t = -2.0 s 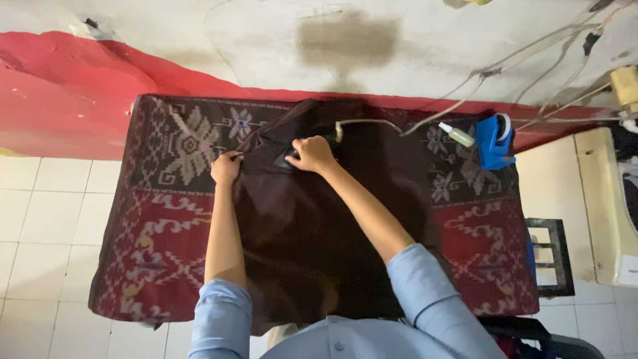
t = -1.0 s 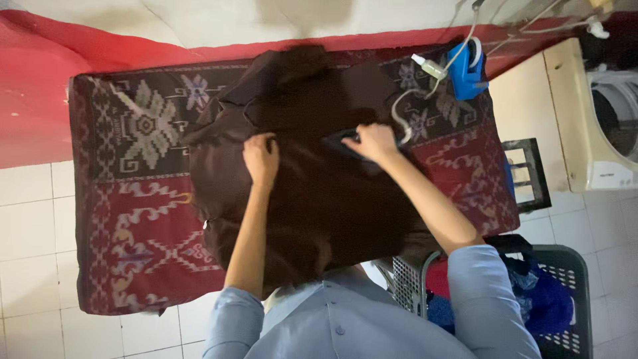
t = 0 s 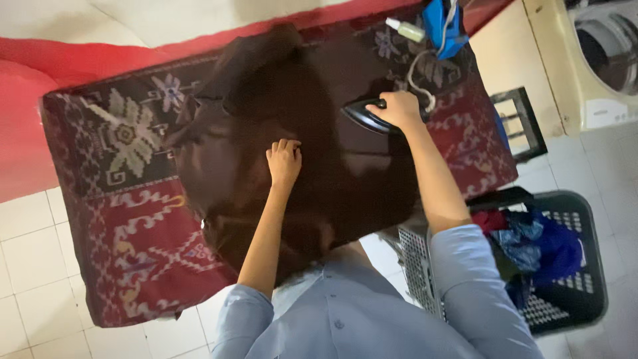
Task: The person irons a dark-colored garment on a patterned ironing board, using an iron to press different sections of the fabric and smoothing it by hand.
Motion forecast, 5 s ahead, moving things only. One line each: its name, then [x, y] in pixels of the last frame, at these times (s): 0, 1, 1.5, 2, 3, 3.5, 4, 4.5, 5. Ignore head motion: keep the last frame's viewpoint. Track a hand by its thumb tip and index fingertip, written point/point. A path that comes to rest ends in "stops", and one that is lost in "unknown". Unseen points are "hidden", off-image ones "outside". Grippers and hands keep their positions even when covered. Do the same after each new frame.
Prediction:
black electric iron: [379, 114] [388, 150] [390, 155] [375, 160] [353, 140] [360, 159] [348, 171] [319, 165] [308, 156]
left hand: [297, 148]/[296, 142] [328, 204]/[332, 200] [325, 207]/[328, 201] [322, 207]/[325, 201] [294, 209]/[274, 215] [287, 209]/[279, 216] [281, 211]/[281, 221] [255, 212]/[253, 217] [223, 215]/[211, 222]
right hand: [367, 110]/[383, 105] [374, 152]/[387, 139] [378, 161]/[390, 149] [359, 165]/[371, 153] [334, 132]/[351, 126] [339, 165]/[355, 153] [329, 174]/[345, 167] [302, 155]/[318, 159] [290, 137]/[306, 148]

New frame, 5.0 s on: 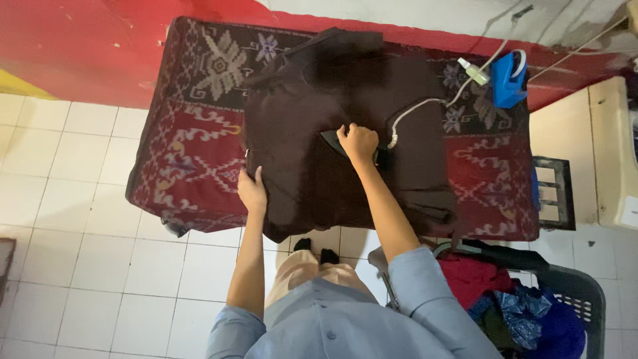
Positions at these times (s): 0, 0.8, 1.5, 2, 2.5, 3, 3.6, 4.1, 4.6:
black electric iron: [352, 147] [335, 172] [326, 178] [320, 176] [310, 165] [303, 152] [278, 168] [280, 168] [366, 169]
left hand: [259, 168]/[246, 172] [251, 168]/[248, 171] [255, 152]/[249, 159] [244, 153]/[245, 158] [240, 152]/[244, 155] [241, 170]/[240, 179] [266, 197]/[263, 198] [261, 198]/[261, 195] [274, 169]/[270, 166]
right hand: [344, 124]/[353, 139] [324, 165]/[337, 172] [320, 176]/[333, 179] [308, 175]/[320, 177] [298, 157]/[310, 164] [296, 139]/[307, 149] [278, 160]/[291, 164] [275, 161]/[289, 162] [351, 156]/[366, 163]

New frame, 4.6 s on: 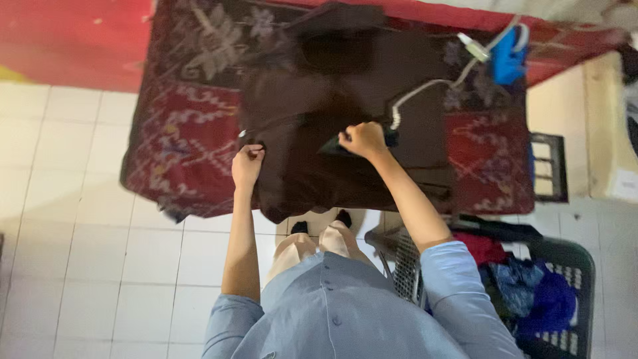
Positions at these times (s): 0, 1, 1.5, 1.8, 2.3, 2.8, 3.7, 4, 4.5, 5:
black electric iron: [357, 142] [501, 83] [483, 91] stops
dark brown garment: [344, 118] [344, 118] [344, 118] [337, 108] stops
left hand: [262, 151]/[258, 148] [359, 110]/[358, 106] [299, 116]/[286, 102] [256, 129]/[223, 138] [254, 139]/[247, 131] [340, 136]/[342, 126] [338, 105]/[344, 126] [361, 125]/[345, 123] [357, 181]/[366, 174] [354, 190]/[358, 188]
right hand: [340, 134]/[355, 141] [522, 95]/[508, 98] [499, 119]/[490, 115] [431, 131]/[438, 134] [424, 136]/[425, 132] [434, 160]/[443, 155] [486, 123]/[476, 109] [444, 159]/[453, 159] [440, 180]/[451, 172] [441, 172]/[444, 172]

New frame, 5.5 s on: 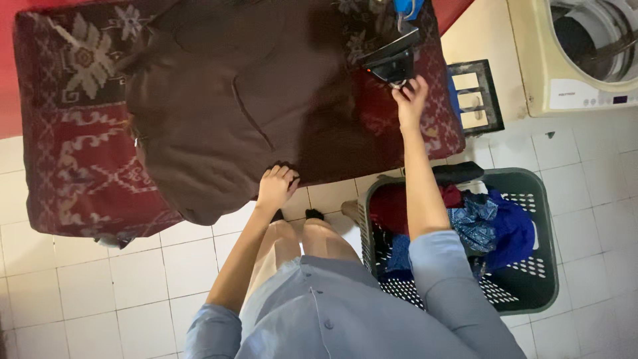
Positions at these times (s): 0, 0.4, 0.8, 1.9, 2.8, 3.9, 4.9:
black electric iron: [391, 59] [378, 63] [314, 158] [325, 162] [330, 140] [284, 154] [244, 171]
left hand: [297, 180]/[295, 177] [294, 183]/[290, 159] [251, 173]/[241, 156] [245, 178]/[230, 161] [267, 192]/[272, 187] [236, 201]/[235, 200] [180, 189]/[171, 198]
right hand: [394, 87]/[418, 73] [383, 71]/[392, 65] [301, 150]/[322, 146] [313, 159]/[331, 154] [318, 137]/[338, 133] [277, 152]/[297, 151] [239, 172]/[259, 164]

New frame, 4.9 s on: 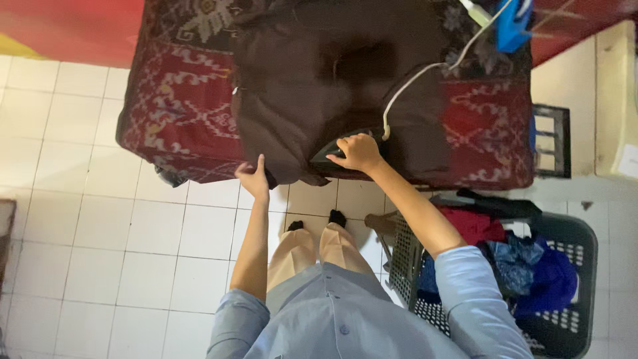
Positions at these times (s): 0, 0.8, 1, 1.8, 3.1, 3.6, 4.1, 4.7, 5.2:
black electric iron: [347, 152] [328, 152] [331, 144] [293, 144] [366, 145] [483, 140] [525, 108] [533, 115] [533, 115]
dark brown garment: [339, 85] [339, 85] [339, 85] [339, 85] [339, 85] [339, 85] [339, 85] [339, 85] [358, 116]
left hand: [261, 154]/[248, 161] [252, 156]/[257, 159] [252, 156]/[260, 160] [259, 174]/[263, 172] [281, 140]/[284, 137] [386, 100]/[387, 99] [453, 98]/[453, 95] [391, 93]/[392, 89] [255, 149]/[243, 153]
right hand: [328, 152]/[348, 150] [309, 156]/[328, 154] [313, 133]/[331, 138] [267, 142]/[286, 135] [349, 142]/[369, 142] [493, 118]/[506, 127] [558, 115]/[548, 110] [447, 101]/[445, 98] [289, 80]/[288, 72]

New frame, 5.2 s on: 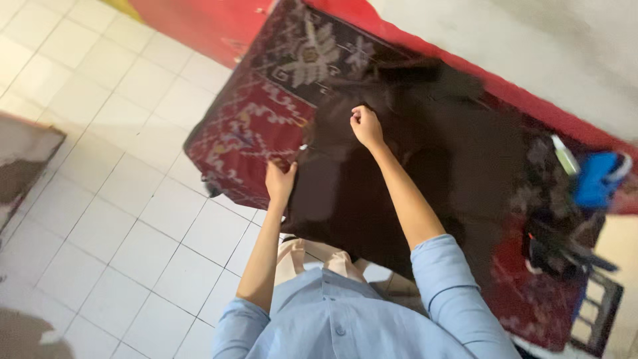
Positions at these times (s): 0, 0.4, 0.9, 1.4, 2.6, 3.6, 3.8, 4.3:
dark brown garment: [399, 175] [405, 183] [423, 175] [447, 187] [493, 188] [541, 161] [498, 151] [434, 152]
left hand: [294, 162]/[282, 161] [300, 181]/[291, 180] [321, 186]/[316, 180] [352, 177]/[356, 173] [531, 122]/[524, 111] [496, 75]/[525, 74] [446, 65]/[471, 53] [408, 60]/[413, 46]
right hand: [351, 116]/[354, 109] [333, 119]/[322, 104] [398, 113]/[391, 103] [456, 204]/[464, 186] [573, 252]/[575, 247] [500, 232]/[506, 230] [445, 204]/[450, 208] [346, 159]/[353, 138]

